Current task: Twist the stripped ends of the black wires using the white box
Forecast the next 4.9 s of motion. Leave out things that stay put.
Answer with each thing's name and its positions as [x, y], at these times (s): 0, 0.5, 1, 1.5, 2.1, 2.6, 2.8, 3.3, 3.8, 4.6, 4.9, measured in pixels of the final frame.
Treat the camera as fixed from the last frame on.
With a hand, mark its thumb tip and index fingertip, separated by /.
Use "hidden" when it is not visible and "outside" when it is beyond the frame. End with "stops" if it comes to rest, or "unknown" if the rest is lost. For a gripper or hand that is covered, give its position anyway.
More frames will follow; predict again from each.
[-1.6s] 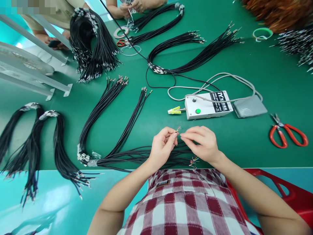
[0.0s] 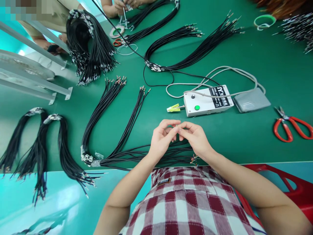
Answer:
black wire with stripped ends: [175, 128] [174, 126] [171, 122] [162, 111] [165, 111] [165, 111] [164, 111] [181, 141] hidden hidden hidden
black wire with stripped ends: hidden hidden hidden hidden hidden hidden hidden hidden [151, 113] [172, 127] [170, 127]
left hand: [178, 127]/[178, 124] [173, 126]/[176, 128] [170, 121]/[172, 125] [161, 110]/[162, 113] [165, 109]/[165, 112] [165, 109]/[166, 112] [162, 110]/[162, 113] [180, 143]/[180, 138] [150, 117]/[150, 115] [173, 126]/[174, 131] [171, 127]/[172, 130]
right hand: [175, 128]/[177, 132] [178, 125]/[179, 128] [175, 120]/[179, 124] [179, 105]/[177, 107] [178, 108]/[175, 106] [204, 117]/[200, 114] [201, 118]/[199, 116] [197, 128]/[193, 127] [185, 138]/[178, 137] [174, 121]/[175, 124] [174, 123]/[174, 124]

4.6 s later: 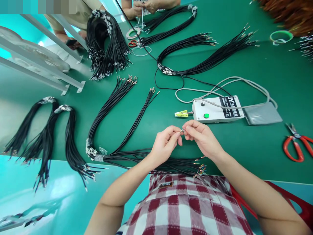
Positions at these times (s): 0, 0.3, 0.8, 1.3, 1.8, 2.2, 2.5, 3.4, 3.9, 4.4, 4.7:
black wire with stripped ends: [180, 132] [179, 132] [178, 131] [178, 133] [177, 131] [179, 134] [181, 133] [183, 134] [180, 130] [180, 129] [176, 125]
left hand: [182, 132]/[182, 136] [180, 132]/[180, 135] [179, 132]/[178, 132] [181, 133]/[178, 131] [179, 132]/[176, 130] [183, 135]/[180, 129] [185, 131]/[181, 133] [184, 132]/[182, 133] [181, 128]/[180, 131] [179, 128]/[180, 130] [175, 123]/[175, 126]
right hand: [184, 127]/[183, 129] [183, 128]/[182, 129] [182, 130]/[182, 131] [185, 129]/[181, 131] [182, 131]/[179, 128] [180, 133]/[181, 135] [182, 133]/[184, 136] [184, 133]/[185, 135] [184, 133]/[185, 128] [186, 129]/[190, 134] [182, 125]/[184, 125]

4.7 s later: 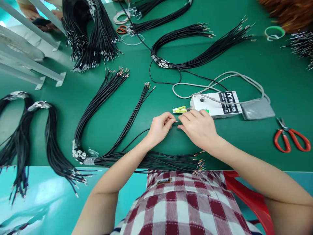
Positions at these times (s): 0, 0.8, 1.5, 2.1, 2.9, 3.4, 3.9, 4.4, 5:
black wire with stripped ends: [175, 121] [169, 111] [171, 111] [171, 110] [191, 155] hidden hidden hidden hidden
black wire with stripped ends: hidden hidden hidden hidden hidden [138, 110] [145, 103] [185, 130] [182, 129]
left hand: [175, 120]/[174, 123] [169, 109]/[169, 112] [171, 109]/[171, 111] [170, 109]/[170, 112] [189, 159]/[191, 153] [137, 113]/[135, 114] [145, 107]/[147, 105] [190, 131]/[186, 133] [188, 131]/[182, 125]
right hand: [182, 121]/[184, 122] [187, 106]/[184, 108] [181, 110]/[182, 107] [209, 121]/[205, 118] [203, 131]/[198, 130] [203, 131]/[199, 129] [201, 132]/[198, 129] [195, 125]/[191, 123] [186, 126]/[187, 127]

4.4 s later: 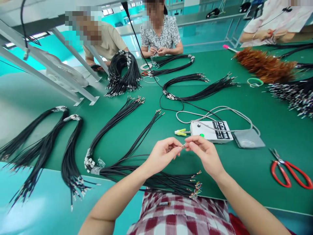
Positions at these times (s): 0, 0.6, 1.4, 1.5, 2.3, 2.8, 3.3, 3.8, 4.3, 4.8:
black wire with stripped ends: [181, 147] [179, 146] [179, 147] [178, 147] [181, 147] [176, 144] [172, 138] [176, 140] [176, 140] [175, 138]
left hand: [184, 147]/[182, 150] [183, 146]/[180, 143] [182, 148]/[178, 144] [180, 148]/[176, 144] [181, 148]/[184, 148] [175, 144]/[178, 146] [172, 137]/[173, 139] [179, 140]/[180, 139] [176, 139]/[176, 141] [174, 138]/[175, 141]
right hand: [189, 143]/[186, 142] [182, 143]/[183, 145] [181, 146]/[181, 147] [179, 146]/[180, 147] [184, 147]/[184, 150] [177, 144]/[180, 147] [177, 140]/[179, 133] [178, 142]/[178, 143] [179, 141]/[179, 145] [178, 139]/[179, 139]

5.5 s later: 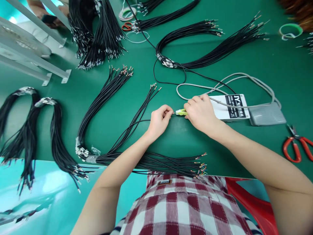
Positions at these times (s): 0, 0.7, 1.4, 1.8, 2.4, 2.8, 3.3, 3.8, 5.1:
black wire with stripped ends: [173, 114] [174, 114] [171, 113] [201, 161] hidden hidden hidden hidden hidden
black wire with stripped ends: hidden hidden hidden hidden [177, 117] [186, 131] [188, 132] [187, 133] [183, 131]
left hand: [172, 112]/[173, 115] [174, 111]/[175, 114] [169, 111]/[170, 113] [204, 168]/[202, 158] [181, 122]/[181, 119] [190, 133]/[186, 131] [193, 135]/[186, 134] [193, 135]/[184, 133] [186, 130]/[182, 131]
right hand: [187, 111]/[187, 112] [183, 113]/[185, 108] [214, 124]/[211, 119] [211, 134]/[210, 131] [205, 133]/[202, 127] [184, 164]/[182, 168] [196, 129]/[192, 128] [192, 132]/[191, 130] [186, 129]/[185, 133]

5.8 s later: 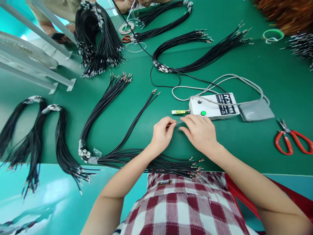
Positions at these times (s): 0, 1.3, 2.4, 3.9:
black wire with stripped ends: [175, 123] [169, 115] [164, 114] [175, 142]
left hand: [175, 123]/[176, 126] [171, 112]/[169, 114] [166, 111]/[163, 113] [147, 114]/[148, 112]
right hand: [181, 125]/[182, 119] [186, 109]/[183, 111] [206, 123]/[204, 120] [197, 126]/[197, 130]

